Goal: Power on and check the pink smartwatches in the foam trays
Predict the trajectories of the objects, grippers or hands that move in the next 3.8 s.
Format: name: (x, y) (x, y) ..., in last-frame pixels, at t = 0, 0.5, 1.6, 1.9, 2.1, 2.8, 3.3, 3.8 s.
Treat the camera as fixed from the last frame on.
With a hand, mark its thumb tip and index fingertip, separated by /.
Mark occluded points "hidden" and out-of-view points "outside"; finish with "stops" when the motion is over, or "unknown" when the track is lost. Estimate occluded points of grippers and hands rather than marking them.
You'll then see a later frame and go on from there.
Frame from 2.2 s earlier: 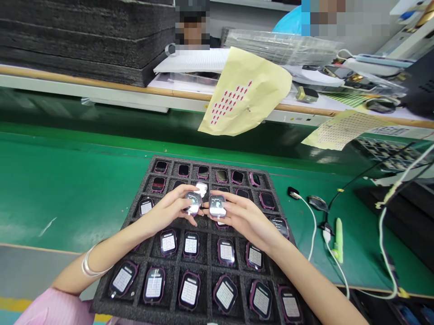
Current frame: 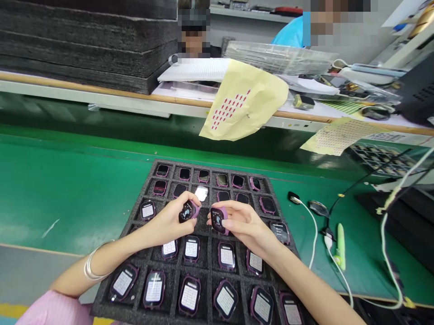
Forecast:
pink smartwatch: (188, 211) (187, 208) (184, 209) (193, 206) (193, 204) (195, 208) (193, 208) (192, 207)
pink smartwatch: (218, 219) (217, 222) (217, 220) (218, 211) (219, 208) (221, 214) (217, 213) (219, 221)
left hand: (193, 218)/(199, 206) (195, 216)/(199, 200) (196, 216)/(196, 202) (197, 208)/(202, 194) (193, 205)/(200, 193) (197, 211)/(203, 199) (200, 206)/(202, 197) (199, 210)/(201, 196)
right hand: (222, 222)/(213, 205) (221, 225)/(211, 207) (222, 223)/(213, 208) (223, 206)/(212, 194) (223, 208)/(215, 190) (219, 212)/(215, 194) (214, 227)/(211, 193) (201, 228)/(197, 208)

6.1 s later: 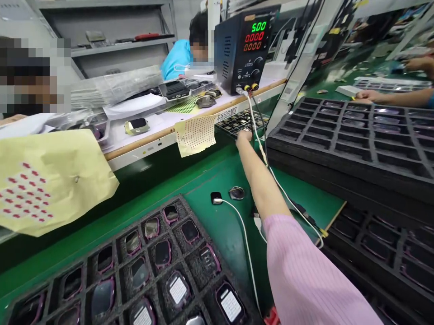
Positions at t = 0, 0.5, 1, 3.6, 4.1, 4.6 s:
clear plastic tray of watch parts: (242, 123) (242, 124) (206, 153) (251, 298) (264, 297) (275, 324)
right hand: (233, 126)/(236, 126) (234, 124)/(234, 126) (223, 157)/(217, 156) (270, 316)/(263, 313) (281, 308)/(275, 305) outside

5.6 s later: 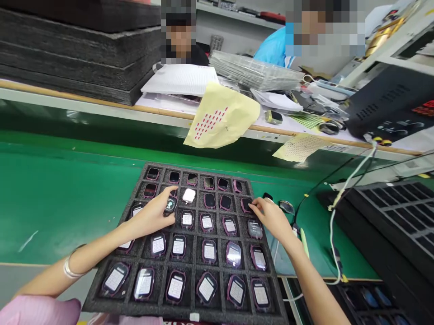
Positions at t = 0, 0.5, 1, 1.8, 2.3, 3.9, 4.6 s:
pink smartwatch: (170, 205) (179, 206) (182, 203) (177, 202) (179, 206) (177, 203) (181, 202)
pink smartwatch: (247, 205) (246, 204) (235, 204) (210, 199) (209, 204) (214, 207) (210, 203)
left hand: (172, 213)/(179, 189) (184, 213)/(186, 194) (188, 209)/(192, 197) (183, 207)/(187, 193) (184, 209)/(189, 201) (183, 206)/(184, 199) (189, 208)/(189, 195)
right hand: (252, 205)/(252, 206) (244, 206)/(241, 200) (236, 197)/(232, 200) (213, 202)/(205, 190) (215, 209)/(204, 194) (216, 213)/(207, 198) (213, 206)/(204, 192)

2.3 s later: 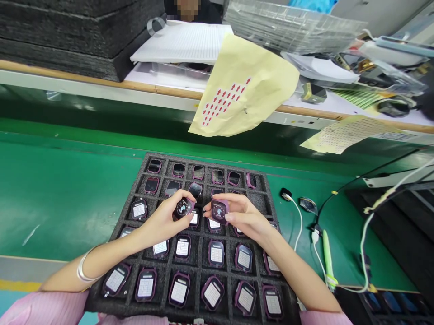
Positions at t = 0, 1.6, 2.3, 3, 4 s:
pink smartwatch: (219, 210) (225, 214) (220, 208) (219, 205) (261, 206)
right hand: (227, 217)/(213, 196) (227, 222)/(216, 200) (224, 212)/(213, 193) (221, 208)/(211, 189) (258, 210)/(258, 197)

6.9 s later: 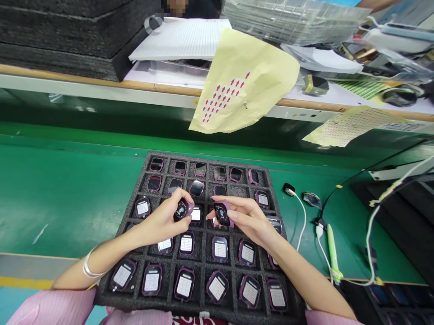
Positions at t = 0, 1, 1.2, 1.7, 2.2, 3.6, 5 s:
pink smartwatch: (182, 210) (180, 208) (182, 206) (193, 205) (194, 208) hidden (182, 204)
pink smartwatch: (222, 214) (222, 215) (219, 215) (217, 205) (218, 209) (220, 214) (227, 212)
left hand: (186, 214)/(191, 204) (185, 214)/(189, 203) (189, 212)/(192, 200) (193, 208)/(200, 193) (195, 210)/(202, 197) unknown
right hand: (228, 213)/(213, 198) (227, 216)/(215, 198) (223, 214)/(212, 197) (221, 203)/(212, 189) (219, 207)/(212, 192) (228, 229)/(216, 208) (232, 223)/(223, 203)

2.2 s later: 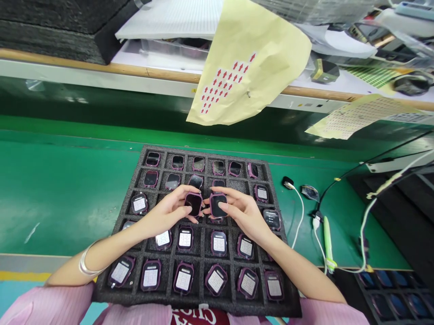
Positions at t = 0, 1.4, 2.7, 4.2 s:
pink smartwatch: (193, 204) hidden (181, 200) (191, 203)
right hand: (219, 203)/(212, 187) (229, 227)/(216, 204) (233, 220)/(223, 200) (220, 203)/(215, 186)

